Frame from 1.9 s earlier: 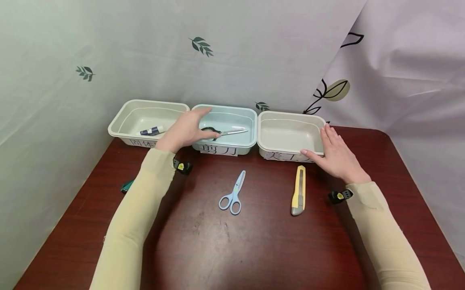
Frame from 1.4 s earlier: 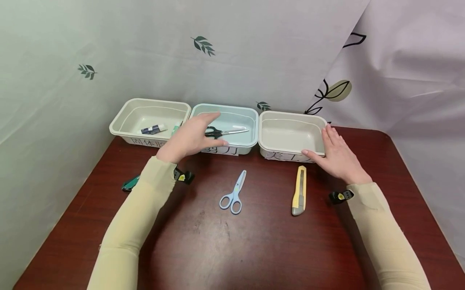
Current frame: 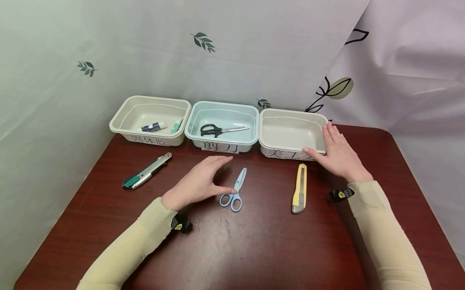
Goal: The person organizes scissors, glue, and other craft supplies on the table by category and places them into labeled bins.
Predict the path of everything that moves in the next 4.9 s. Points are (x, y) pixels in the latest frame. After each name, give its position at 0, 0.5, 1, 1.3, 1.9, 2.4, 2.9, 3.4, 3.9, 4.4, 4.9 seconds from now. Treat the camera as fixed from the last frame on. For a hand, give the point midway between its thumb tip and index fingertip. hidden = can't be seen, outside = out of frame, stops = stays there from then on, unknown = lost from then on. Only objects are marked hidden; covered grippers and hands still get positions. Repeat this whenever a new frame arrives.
light blue scissors: (236, 192) (236, 192) (238, 192) (240, 192) (234, 185) (234, 185) (236, 188) (233, 191) (235, 185) (235, 169) (233, 154)
left hand: (230, 175) (232, 190) (238, 200) (237, 200) (224, 191) (223, 191) (223, 193) (216, 197) (220, 190) (222, 176) (220, 160)

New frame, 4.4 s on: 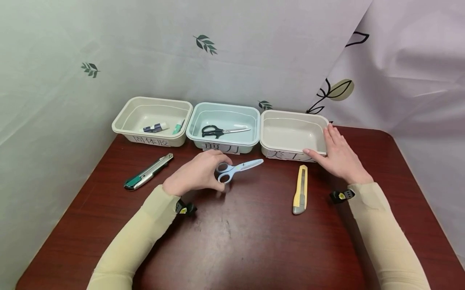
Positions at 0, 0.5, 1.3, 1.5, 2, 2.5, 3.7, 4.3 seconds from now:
light blue scissors: (236, 169) (234, 154) (231, 125) (231, 118) (230, 117) (231, 120) (231, 135) (231, 135)
left hand: (223, 177) (221, 161) (220, 131) (220, 124) (220, 122) (222, 122) (223, 123) (219, 134)

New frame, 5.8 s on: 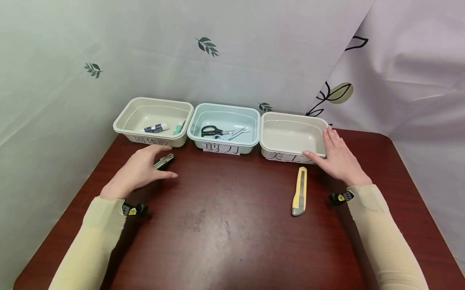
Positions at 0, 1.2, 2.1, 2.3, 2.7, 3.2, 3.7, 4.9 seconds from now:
green and silver utility knife: (158, 165) (151, 171) (151, 171) (154, 169) (160, 165) (173, 165) (189, 167) (220, 166)
left hand: (168, 162) (145, 174) (146, 173) (147, 171) (154, 168) (167, 168) (184, 170) (216, 169)

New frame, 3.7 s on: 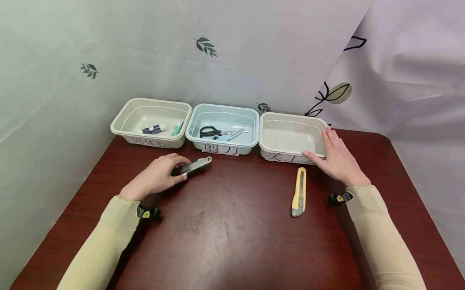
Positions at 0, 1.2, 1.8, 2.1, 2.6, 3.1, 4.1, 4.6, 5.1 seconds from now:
green and silver utility knife: (188, 168) (220, 167) (237, 165) (245, 165) (256, 161) (284, 126) (295, 127) (293, 130) (291, 140)
left hand: (182, 171) (215, 170) (233, 168) (241, 168) (256, 163) (280, 130) (290, 129) stops

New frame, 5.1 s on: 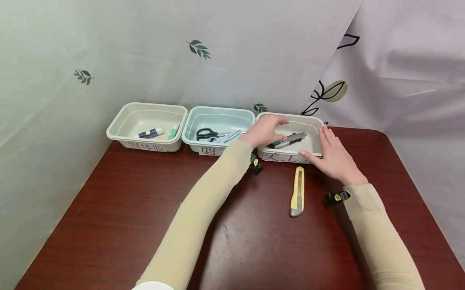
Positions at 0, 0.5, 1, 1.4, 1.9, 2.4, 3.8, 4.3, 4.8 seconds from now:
left hand: (286, 129) (286, 131) (284, 138) (288, 152) (288, 168) (290, 181) (300, 197) (293, 195) (291, 198)

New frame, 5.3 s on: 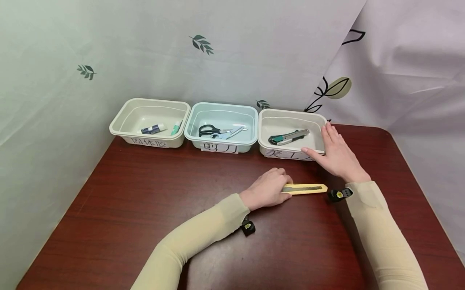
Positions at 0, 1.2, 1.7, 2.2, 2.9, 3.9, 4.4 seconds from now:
yellow utility knife: (301, 189) (277, 180) (269, 171) (266, 157) (271, 137) (297, 114) hidden
left hand: (289, 192) (266, 183) (258, 175) (254, 162) (259, 142) (284, 118) unknown

